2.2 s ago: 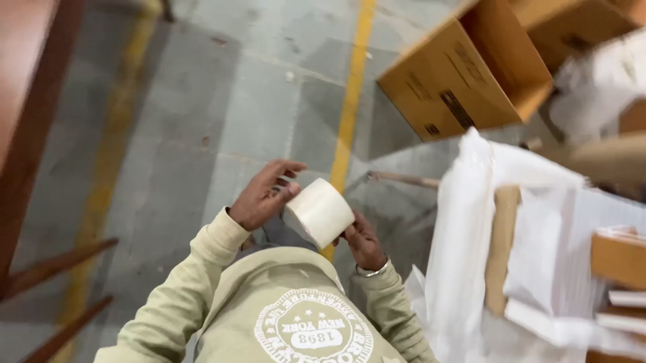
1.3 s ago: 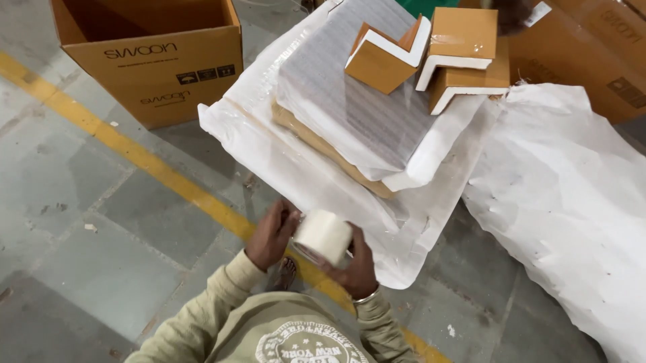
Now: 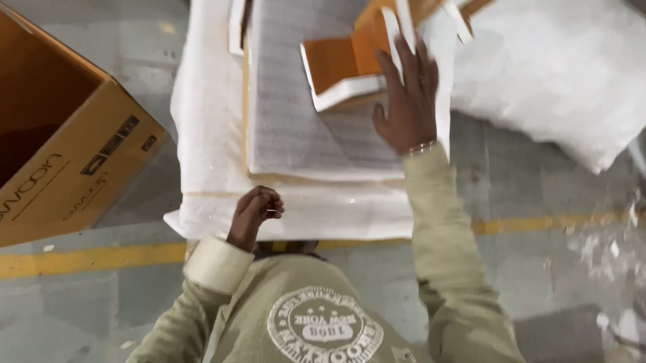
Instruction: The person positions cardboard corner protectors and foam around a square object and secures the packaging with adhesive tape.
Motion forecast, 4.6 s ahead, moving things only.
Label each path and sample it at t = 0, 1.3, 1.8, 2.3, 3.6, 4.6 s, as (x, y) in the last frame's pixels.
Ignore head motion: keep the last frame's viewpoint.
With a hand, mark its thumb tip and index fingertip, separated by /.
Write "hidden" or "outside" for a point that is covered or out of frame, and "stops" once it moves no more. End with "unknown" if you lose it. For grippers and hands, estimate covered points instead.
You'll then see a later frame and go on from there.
roll of clear adhesive tape: (217, 265) (304, 225) (304, 222) (338, 208) (311, 216) outside
foam-wrapped square object: (338, 91) (329, 83) (340, 86) (363, 73) (329, 77) (345, 118)
foam-lined cardboard corner protector: (351, 63) (396, 205) stops
foam-lined cardboard corner protector: (419, 14) (419, 14) (419, 14) (419, 14) (419, 14) (195, 276)
left hand: (264, 198)/(272, 199) (326, 180)/(326, 176) (331, 178)/(334, 179) (368, 186)/(368, 175) (348, 184)/(348, 179) (173, 309)/(165, 262)
right hand: (380, 103)/(381, 53) (410, 212)/(402, 198) (411, 176)/(404, 175) (434, 222)/(427, 221) (470, 144)/(478, 135) (254, 287)/(247, 290)

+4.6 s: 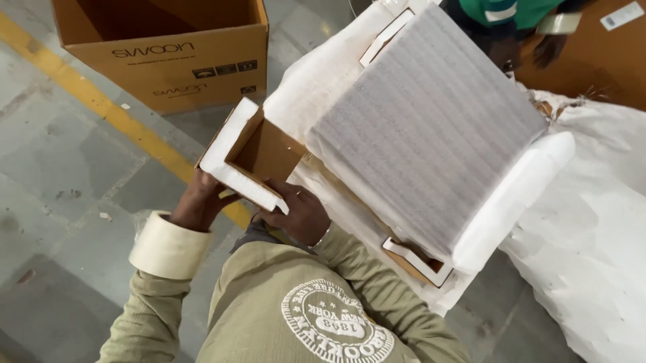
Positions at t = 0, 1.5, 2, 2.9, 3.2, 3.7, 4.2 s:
roll of clear adhesive tape: (170, 247) (207, 196) (228, 192) (244, 141) (250, 146) (257, 157) (217, 184)
foam-wrapped square object: (434, 141) (404, 134) (421, 137) (394, 132) (409, 129) (424, 137) (407, 135)
foam-lined cardboard corner protector: (417, 262) (417, 262) (417, 262) (414, 272) (414, 275) (414, 259) (394, 261)
foam-lined cardboard corner protector: (250, 156) (265, 145) (290, 152) (295, 156) (300, 154) (305, 151) (284, 165)
left hand: (209, 177)/(224, 150) (260, 155)/(255, 140) (283, 177)/(277, 145) (310, 108)/(318, 121) (309, 111)/(316, 122) (290, 104)/(306, 113) (238, 135)/(238, 137)
right hand: (266, 218)/(261, 213) (329, 211)/(335, 194) (341, 209)/(342, 195) (437, 292)/(438, 291) (449, 291)/(448, 289) (470, 278)/(466, 273) (446, 180)/(475, 153)

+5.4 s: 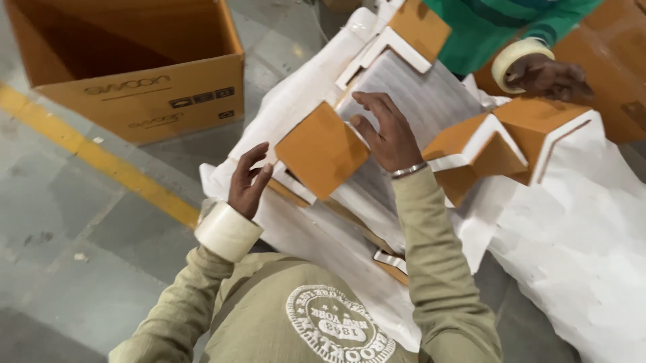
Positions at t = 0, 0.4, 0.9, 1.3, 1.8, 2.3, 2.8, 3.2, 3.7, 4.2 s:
roll of clear adhesive tape: (228, 232) (245, 206) (237, 216) (256, 243) (383, 260) (425, 274) (425, 271) (426, 277) (292, 248) (266, 222)
foam-lined cardboard corner protector: (321, 149) (338, 134) (344, 134) stops
foam-lined cardboard corner protector: (474, 159) (470, 146) (460, 164) (490, 230) (460, 260) (478, 264) (492, 254) (503, 260) (494, 242) (494, 242)
left hand: (268, 168)/(265, 148) (293, 149)/(292, 137) (274, 171)/(268, 147) (309, 243)/(316, 241) (451, 274)/(452, 254) (493, 274)/(494, 247) (481, 269)/(497, 254) (480, 271)/(490, 247) (321, 254)/(328, 238) (299, 215)/(306, 207)
right hand: (350, 120)/(355, 97) (505, 141)/(530, 100) (520, 155)/(524, 113) (538, 255)/(575, 248) (513, 291)/(518, 273) (480, 303)/(470, 286) (479, 289)/(503, 281) (470, 297)/(509, 287) (388, 289)/(394, 281) (264, 257)/(291, 220)

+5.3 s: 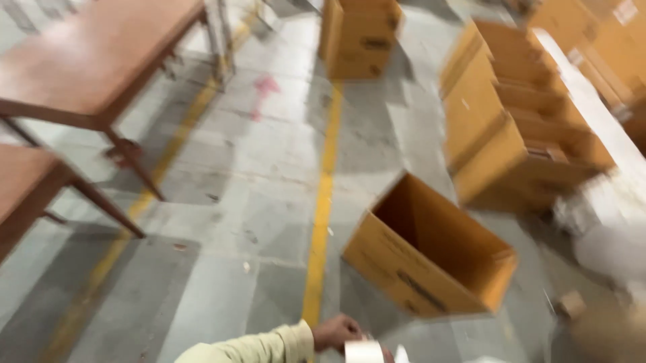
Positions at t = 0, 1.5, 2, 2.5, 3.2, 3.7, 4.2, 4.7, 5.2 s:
roll of clear adhesive tape: (363, 353) outside outside outside outside outside outside outside outside
left hand: (366, 337)/(360, 343) (419, 338)/(420, 328) outside outside outside outside outside outside outside
right hand: outside/(381, 341) outside outside outside outside outside outside outside outside

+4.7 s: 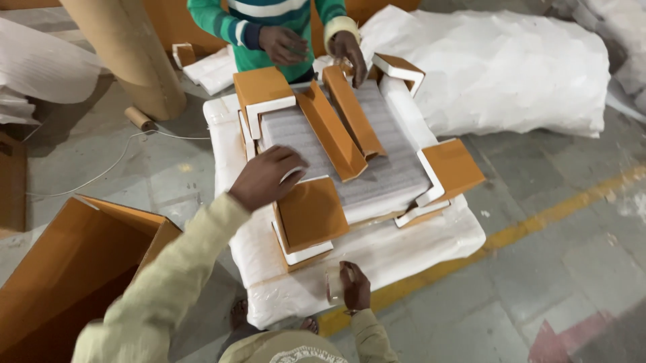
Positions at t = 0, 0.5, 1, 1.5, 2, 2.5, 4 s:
roll of clear adhesive tape: (336, 285) (341, 289) (338, 290) (328, 288) (325, 286) (321, 295) (289, 300)
long folded cardboard edge strip: (331, 131) (336, 146) (351, 62) (230, 256) (258, 275) (274, 253) (282, 257)
left hand: (302, 175)/(304, 168) (322, 150)/(349, 134) (323, 91)/(334, 49) (235, 270)/(224, 238) (259, 286)/(252, 265) (281, 267)/(266, 244) (212, 198)/(205, 192)
right hand: (343, 268)/(343, 263) (349, 275)/(349, 271) (348, 275)/(347, 271) (337, 272)/(338, 269) (332, 269)/(333, 266) (326, 283)/(326, 276) (262, 331)/(259, 315)

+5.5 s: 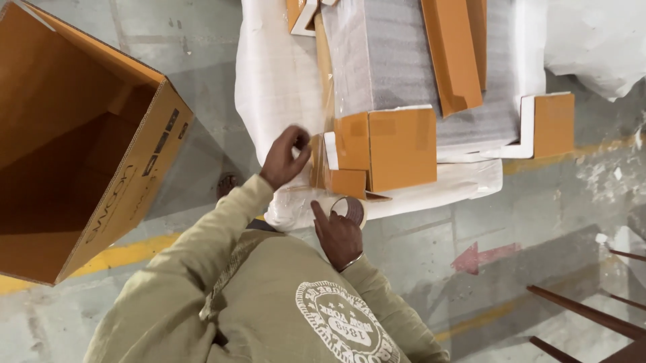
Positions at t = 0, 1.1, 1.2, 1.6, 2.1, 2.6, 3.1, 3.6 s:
roll of clear adhesive tape: (346, 212) (345, 217) (358, 216) (439, 202) (443, 191) (448, 189) (436, 193) hidden
long folded cardboard edge strip: (346, 182) (334, 176) (335, 174) (332, 169) (342, 176) (342, 176) hidden hidden
long folded cardboard edge strip: (451, 52) (451, 52) (451, 52) (451, 52) (451, 52) (472, 45) (619, 24) (503, 151)
left hand: (311, 150)/(306, 141) (321, 193)/(307, 182) (321, 193)/(309, 182) (321, 192)/(304, 181) (324, 61)/(333, 47) (456, 82)/(469, 74) (623, 41)/(636, 12) (541, 185)/(540, 177)
right hand: (314, 224)/(315, 203) (320, 232)/(333, 231) (333, 230)/(345, 226) (419, 215)/(432, 206) (428, 210)/(436, 198) (433, 211)/(441, 197) (430, 214)/(432, 199) (431, 211)/(426, 192)

